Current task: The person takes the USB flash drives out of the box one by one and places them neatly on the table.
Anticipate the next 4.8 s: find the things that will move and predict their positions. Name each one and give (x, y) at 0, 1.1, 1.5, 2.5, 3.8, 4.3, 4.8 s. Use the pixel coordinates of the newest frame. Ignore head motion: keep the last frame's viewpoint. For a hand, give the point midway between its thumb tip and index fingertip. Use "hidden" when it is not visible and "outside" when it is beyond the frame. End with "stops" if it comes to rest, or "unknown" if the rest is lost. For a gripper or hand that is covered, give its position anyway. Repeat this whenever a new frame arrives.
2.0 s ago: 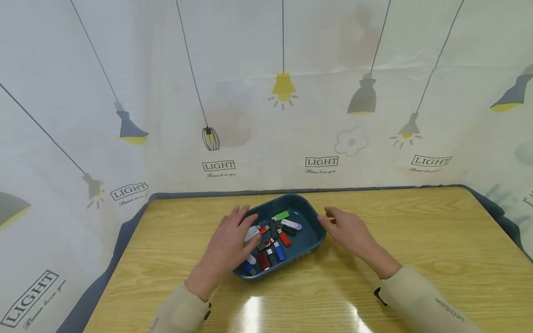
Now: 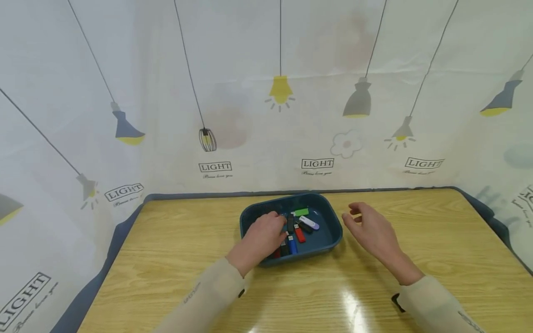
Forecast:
brown and silver swivel USB drive: hidden hidden (251, 228) (215, 261) hidden hidden hidden
left hand: (285, 227) (280, 226) (256, 227) (221, 257) (266, 233) (279, 246) (279, 249)
right hand: (343, 208) (345, 209) (343, 212) (331, 216) (334, 221) stops

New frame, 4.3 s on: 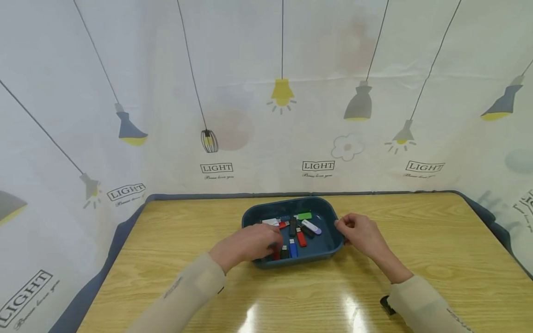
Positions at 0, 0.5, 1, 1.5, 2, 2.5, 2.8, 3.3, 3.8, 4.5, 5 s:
dark red USB drive: (276, 253) (276, 249) (276, 244) (277, 239) (248, 228) (203, 248) (199, 256) (200, 263) stops
left hand: (279, 247) (279, 250) (282, 248) (278, 240) (252, 227) (214, 243) (208, 253) (207, 259) (206, 256) (257, 228) (273, 223)

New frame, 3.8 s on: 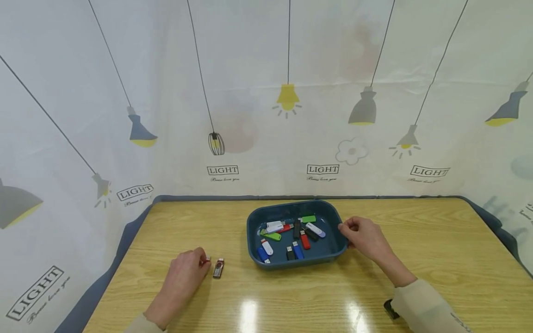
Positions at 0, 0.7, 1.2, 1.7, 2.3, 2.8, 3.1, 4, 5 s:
white USB drive: (274, 228) (274, 228) (274, 228) hidden hidden hidden hidden (255, 217) (203, 243)
left hand: (211, 257) (262, 229) (277, 225) (281, 228) (279, 233) (277, 225) (276, 226) (256, 217) (208, 241)

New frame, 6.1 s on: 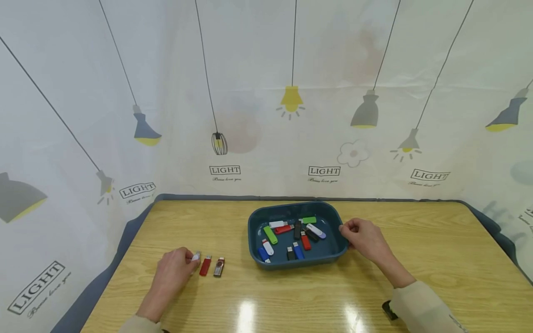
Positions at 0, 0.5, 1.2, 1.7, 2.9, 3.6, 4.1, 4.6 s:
green USB drive: (271, 235) (271, 235) (271, 235) hidden hidden hidden hidden (264, 220)
left hand: (199, 256) (199, 256) (241, 227) (274, 229) (278, 229) (277, 226) (275, 223) (267, 217)

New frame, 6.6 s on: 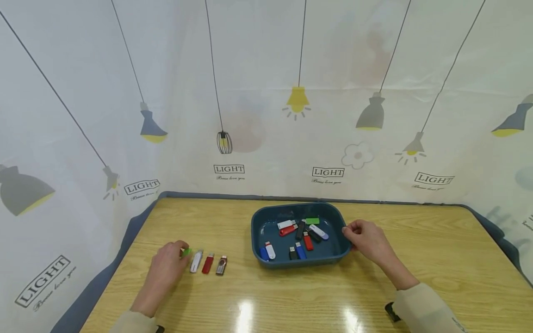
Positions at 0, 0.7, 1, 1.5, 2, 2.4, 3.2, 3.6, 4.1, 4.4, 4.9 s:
white USB drive with red end: (270, 251) (270, 251) (270, 251) (270, 251) hidden hidden (283, 245) (282, 243) (280, 240) (279, 238) (246, 231)
left hand: (194, 248) (195, 247) (218, 234) (273, 231) (279, 237) (278, 238) (283, 239) (283, 239) (283, 239) (281, 235) (251, 229)

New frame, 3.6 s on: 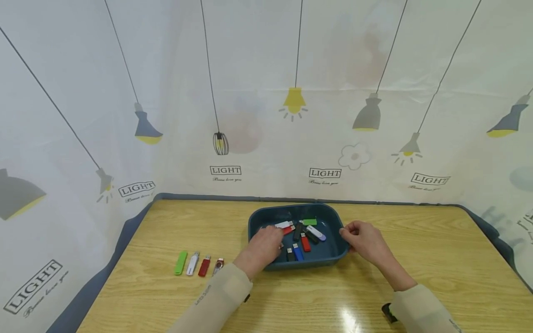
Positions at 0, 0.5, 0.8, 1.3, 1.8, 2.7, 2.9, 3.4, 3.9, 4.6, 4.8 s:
white USB drive with red end: (279, 244) (278, 242) (277, 240) (243, 233) (204, 234) (170, 266) stops
left hand: (281, 241) (280, 240) (278, 237) (248, 231) (210, 232) (178, 254) (177, 256) (177, 250) (227, 231) (274, 239) (276, 241)

